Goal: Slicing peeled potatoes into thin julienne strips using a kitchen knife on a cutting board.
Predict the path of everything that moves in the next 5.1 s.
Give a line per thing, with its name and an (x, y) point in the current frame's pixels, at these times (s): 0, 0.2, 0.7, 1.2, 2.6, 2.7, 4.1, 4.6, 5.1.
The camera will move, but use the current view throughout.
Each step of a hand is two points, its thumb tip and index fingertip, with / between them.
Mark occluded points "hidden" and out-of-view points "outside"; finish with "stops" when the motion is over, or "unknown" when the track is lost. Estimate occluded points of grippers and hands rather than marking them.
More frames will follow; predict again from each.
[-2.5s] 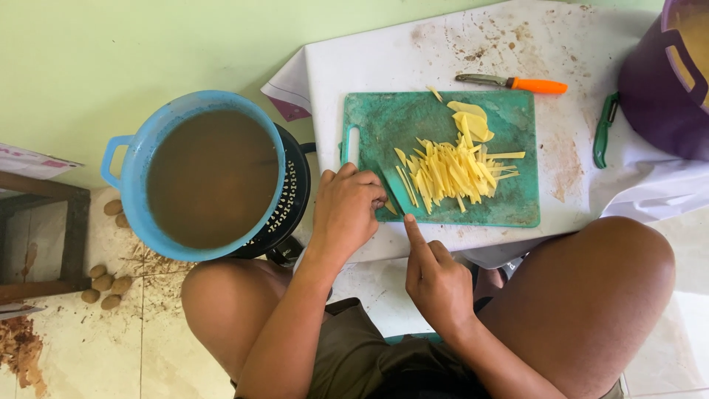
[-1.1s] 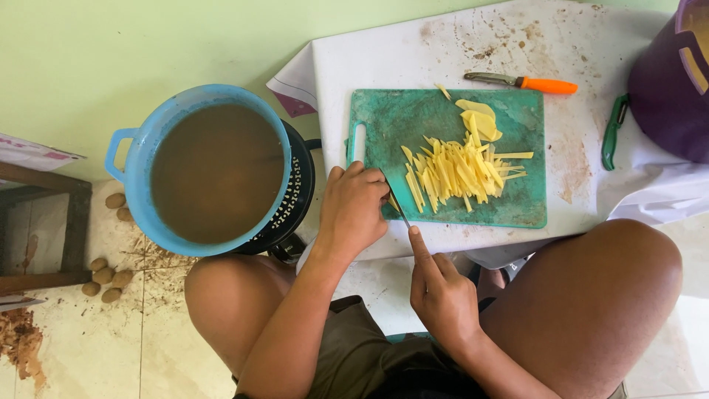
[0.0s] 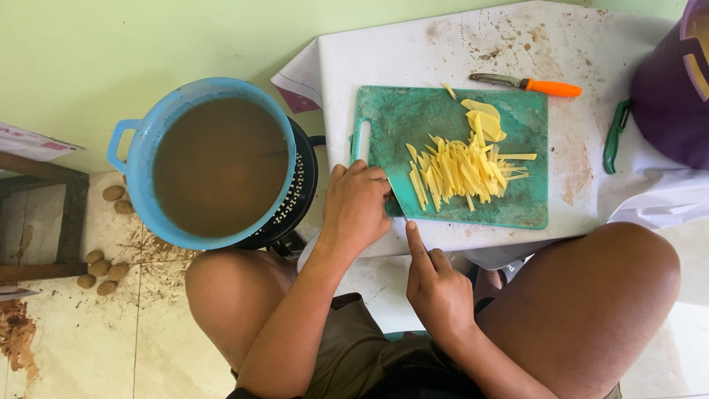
black-handled kitchen knife: (405, 217) (412, 215) (408, 220) (410, 222) (532, 198) (559, 197) (448, 225) (435, 217) (417, 219)
half-round potato slice: (477, 121) (477, 121) (477, 121) (477, 121) (477, 121) (473, 125) (398, 185) (392, 190) (390, 186)
left hand: (378, 200)/(384, 200) (376, 202)/(384, 203) (376, 196)/(377, 193) (377, 191)/(380, 189) (460, 142)/(464, 127) (484, 130)/(492, 118) (388, 192)/(386, 176) (383, 190)/(383, 188) (386, 201)/(388, 195)
right hand: (424, 261)/(415, 223) (429, 258)/(422, 220) (427, 265)/(418, 226) (432, 264)/(422, 229) (529, 242)/(544, 210) (551, 241)/(567, 210) (467, 260)/(466, 230) (449, 253)/(450, 222) (430, 257)/(428, 222)

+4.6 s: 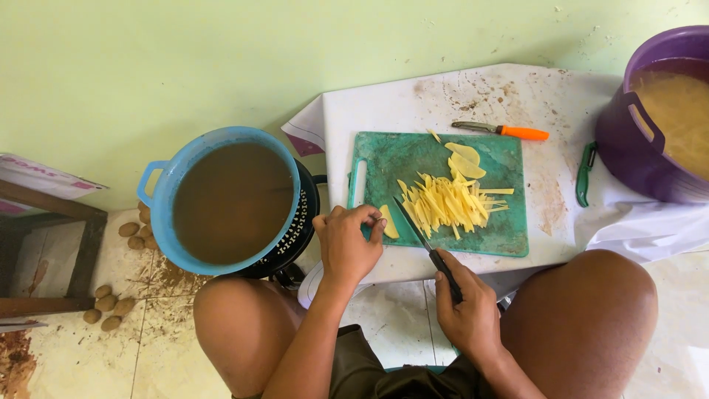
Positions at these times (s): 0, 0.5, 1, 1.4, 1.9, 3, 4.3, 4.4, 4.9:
black-handled kitchen knife: (428, 246) (411, 248) (408, 248) (408, 248) (403, 237) (404, 248) (405, 247) (411, 249) (403, 250)
right hand: (441, 279)/(441, 250) (424, 283)/(421, 250) (423, 286)/(417, 252) (421, 287)/(415, 253) (416, 279)/(410, 243) (417, 288)/(412, 253) (418, 283)/(415, 249) (423, 285)/(420, 252) (417, 286)/(411, 252)

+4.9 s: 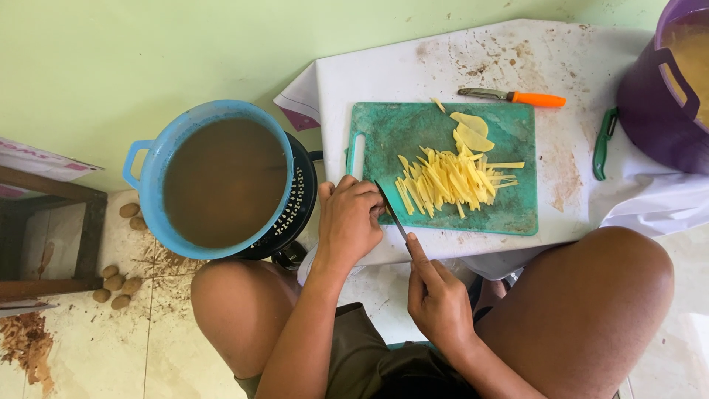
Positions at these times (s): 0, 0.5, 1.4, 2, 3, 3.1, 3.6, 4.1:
black-handled kitchen knife: (404, 233) (410, 231) (400, 227) (402, 235) (436, 224) (437, 224) (477, 216) (553, 203)
left hand: (369, 210)/(380, 215) (371, 209)/(380, 213) (372, 210)/(381, 214) (369, 211)/(375, 211) (414, 216)/(411, 197) (426, 224)/(416, 199) (427, 179)/(431, 155) (459, 123)/(481, 118)
right hand: (419, 271)/(412, 235) (422, 267)/(419, 233) (417, 264)/(409, 229) (416, 271)/(410, 236) (454, 261)/(441, 232) (455, 262)/(441, 234) (483, 259)/(490, 224) (547, 252)/(568, 215)

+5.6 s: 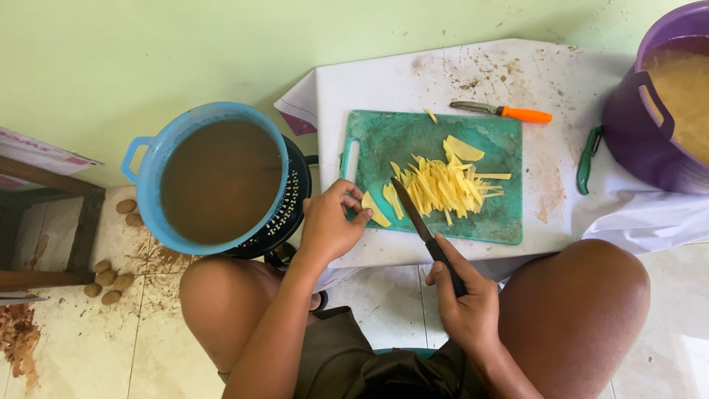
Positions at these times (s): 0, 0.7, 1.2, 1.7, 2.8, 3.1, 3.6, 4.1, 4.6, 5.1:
black-handled kitchen knife: (425, 234) (394, 234) (393, 232) (404, 227) (401, 231) (390, 234) (398, 231) (387, 231) (393, 231) (386, 230)
left hand: (366, 214)/(360, 200) (364, 214)/(371, 218) (363, 215)/(372, 219) (366, 213)/(376, 217) (363, 210)/(374, 214) (363, 211)/(373, 213) (360, 213)/(371, 216) (360, 214)/(370, 213) (355, 210)/(365, 210) (363, 208)/(365, 205)
right hand: (439, 271)/(439, 238) (409, 272)/(401, 239) (409, 272)/(398, 237) (417, 266)/(410, 234) (417, 274)/(409, 236) (408, 276)/(398, 239) (414, 273)/(405, 236) (404, 273)/(394, 235) (409, 274)/(401, 235) (403, 272)/(393, 233)

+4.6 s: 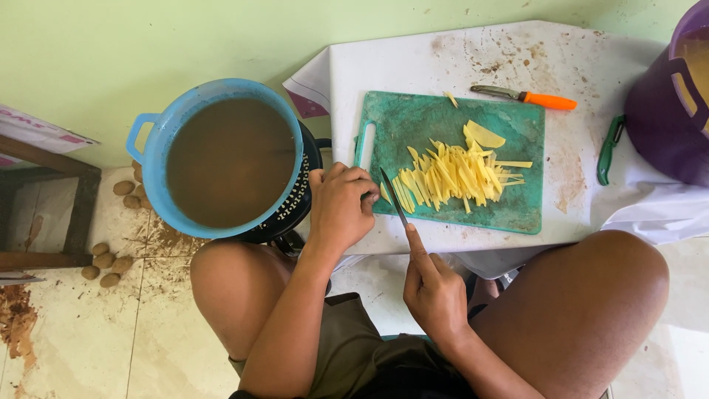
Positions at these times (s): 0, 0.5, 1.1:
black-handled kitchen knife: (404, 221) (397, 218) (446, 218)
oval potato slice: (384, 193) (394, 194) (405, 195)
left hand: (366, 198)/(376, 198) (374, 196)/(376, 193) (388, 187)/(389, 186)
right hand: (420, 264)/(413, 224) (413, 262)/(405, 222) (459, 256)/(458, 224)

